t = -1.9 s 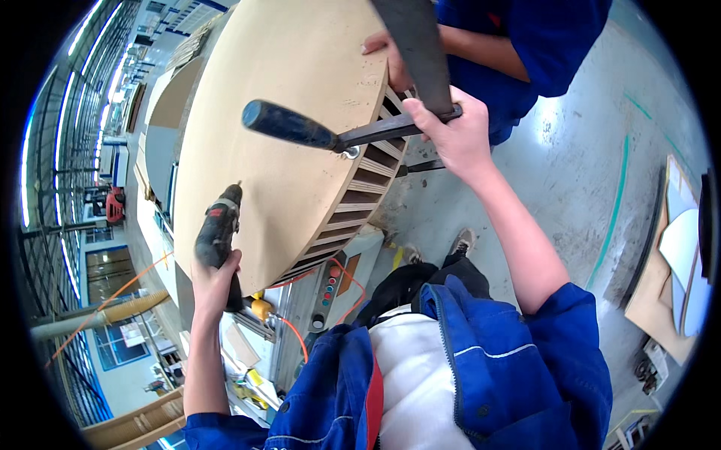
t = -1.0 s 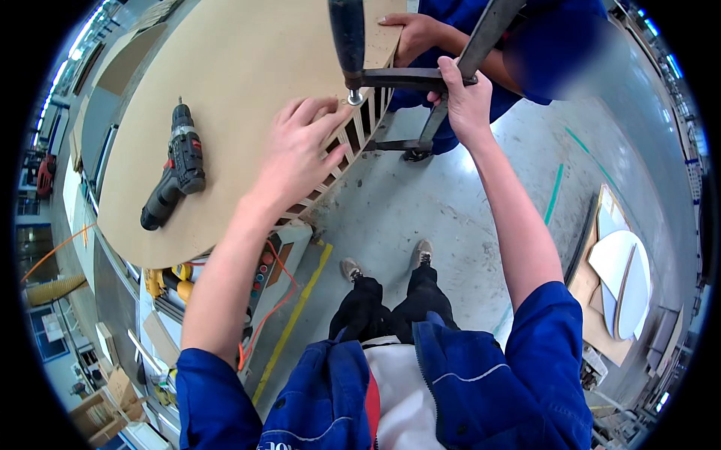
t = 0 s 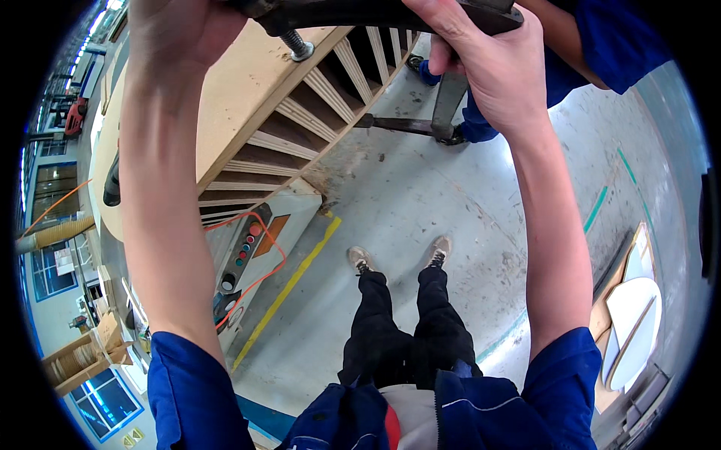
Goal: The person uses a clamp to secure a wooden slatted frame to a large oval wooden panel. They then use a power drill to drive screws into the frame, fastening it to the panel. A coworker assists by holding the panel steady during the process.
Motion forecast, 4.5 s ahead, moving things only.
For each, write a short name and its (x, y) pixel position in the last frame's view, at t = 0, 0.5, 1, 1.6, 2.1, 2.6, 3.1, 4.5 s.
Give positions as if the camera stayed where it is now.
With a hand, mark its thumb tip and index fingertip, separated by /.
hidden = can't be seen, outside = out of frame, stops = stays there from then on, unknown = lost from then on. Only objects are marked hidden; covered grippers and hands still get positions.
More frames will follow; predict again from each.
long steel bar clamp with blue handle: (451, 22) (456, 26) (454, 30) (456, 16) (457, 7) (448, 8) outside (408, 6)
right hand: (379, 23)/(390, 42) (383, 13)/(374, 36) (391, 29)/(370, 26) (368, 51)/(364, 50) (392, 17)/(380, 12) (387, 20)/(387, 29) (398, 19)/(405, 39) (421, 23)/(409, 24)

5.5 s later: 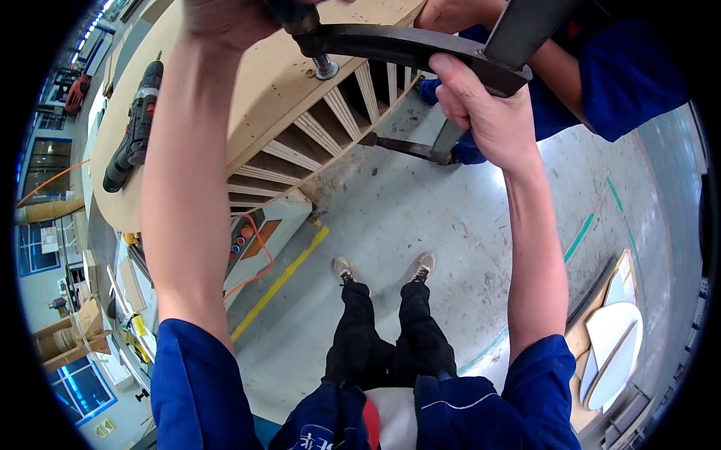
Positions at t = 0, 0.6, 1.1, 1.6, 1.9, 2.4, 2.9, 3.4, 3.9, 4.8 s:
long steel bar clamp with blue handle: (484, 65) (488, 75) (477, 89) (359, 231) (352, 319) (354, 361) (351, 349) (353, 352) (357, 358) (366, 352)
right hand: (431, 60)/(433, 80) (424, 74)/(409, 59) (416, 86)/(409, 86) (415, 255)/(404, 241) (415, 321)/(403, 299) (397, 348)/(380, 331) (389, 339)/(376, 326) (390, 341)/(376, 329) (394, 348)/(381, 332) (404, 339)/(389, 324)

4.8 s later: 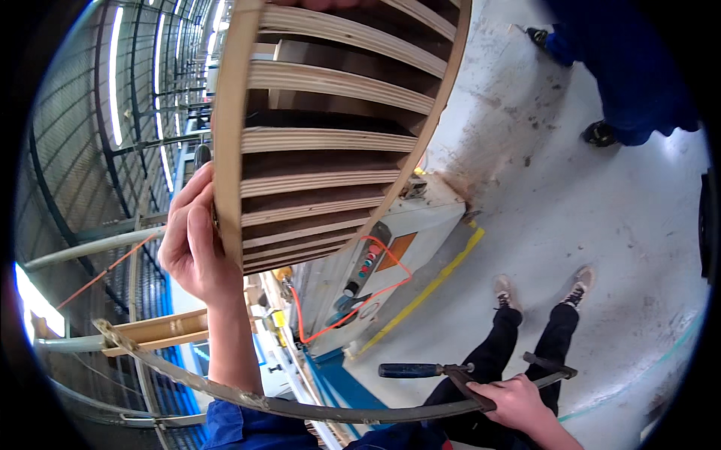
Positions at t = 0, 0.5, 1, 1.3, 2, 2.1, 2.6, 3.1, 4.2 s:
long steel bar clamp with blue handle: (428, 409) (362, 389) (327, 311) (254, 239) (252, 215) (259, 218) (251, 218) (252, 147) (244, 149)
left hand: (195, 203)/(216, 182) (193, 226)/(221, 231) (252, 365)/(246, 343) (292, 382)/(290, 356) (265, 364)/(261, 359) (263, 367)/(263, 365) (237, 333)/(241, 329) (226, 255)/(225, 252) (231, 219)/(208, 202)
right hand: (480, 407)/(470, 388) (407, 447)/(406, 427) (276, 424)/(289, 422) (188, 361)/(198, 363) (187, 295)/(203, 302) (206, 290)/(218, 291) (217, 311)/(230, 294) unknown

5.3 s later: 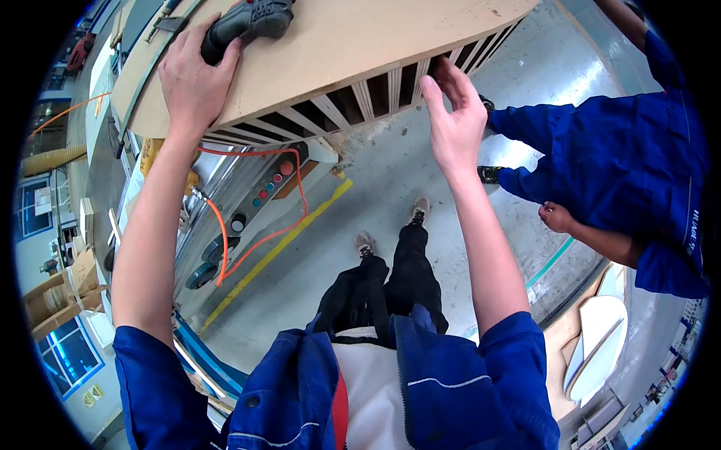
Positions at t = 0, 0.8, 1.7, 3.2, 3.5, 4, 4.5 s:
left hand: (237, 39)/(219, 15) (207, 40)/(189, 26) (188, 43)/(176, 21) (204, 38)/(189, 21) (208, 42)/(196, 21) (221, 31)/outside (296, 88)/(333, 29)
right hand: (424, 78)/(439, 63) (396, 71)/(397, 62) (427, 98)/(413, 90) (316, 83)/(323, 93) (312, 82)/(319, 73) (305, 86)/(321, 72) (310, 88)/(320, 79)

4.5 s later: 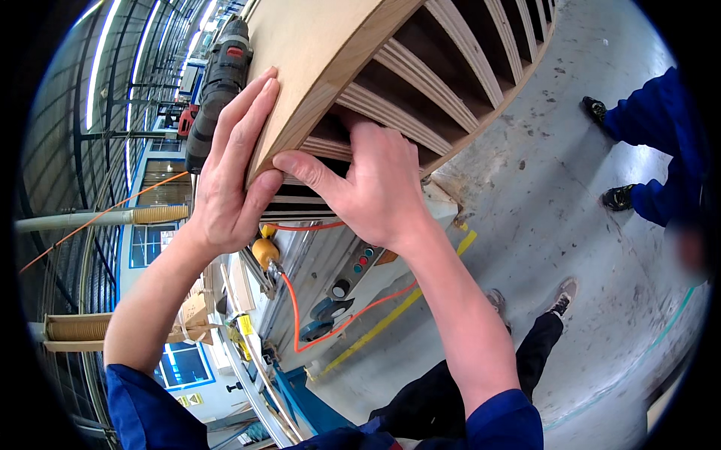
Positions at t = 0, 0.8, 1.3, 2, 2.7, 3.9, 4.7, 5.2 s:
long steel bar clamp with blue handle: hidden (202, 115) (202, 115) (205, 115) (124, 353) outside outside (127, 444)
left hand: (273, 169)/(271, 83) (242, 221)/(209, 188) (217, 260)/(203, 241) (208, 146)/(209, 151) (202, 400)/(217, 382) outside/(424, 357) (472, 367)/(463, 263) (252, 373)/(276, 312)
right hand: (277, 167)/(324, 140) (314, 144)/(346, 113) (363, 132)/(382, 106) (366, 130)/(392, 104) (153, 151)/(261, 72) unknown

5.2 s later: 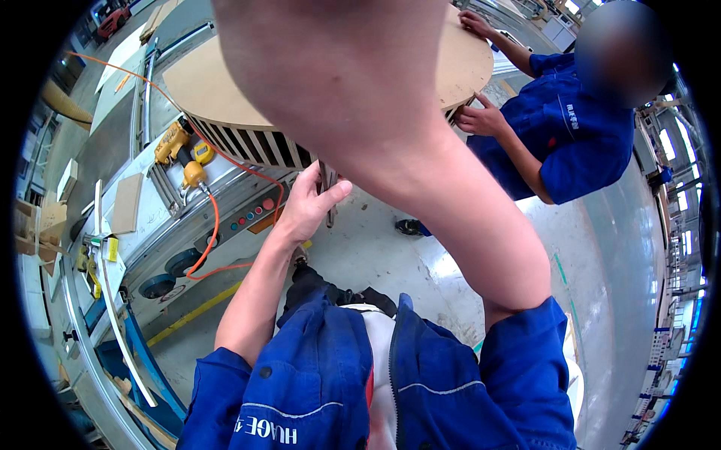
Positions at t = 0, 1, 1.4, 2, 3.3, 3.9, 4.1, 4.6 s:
long steel bar clamp with blue handle: (328, 180) (343, 138) (406, 139) (491, 151) (425, 120) (285, 138) (288, 149) (289, 147)
left hand: (352, 182)/(345, 172) (352, 172)/(343, 135) (366, 167)/(352, 131) (365, 166)/(363, 128) (358, 157)/(352, 127) (294, 146)/(314, 127) stops

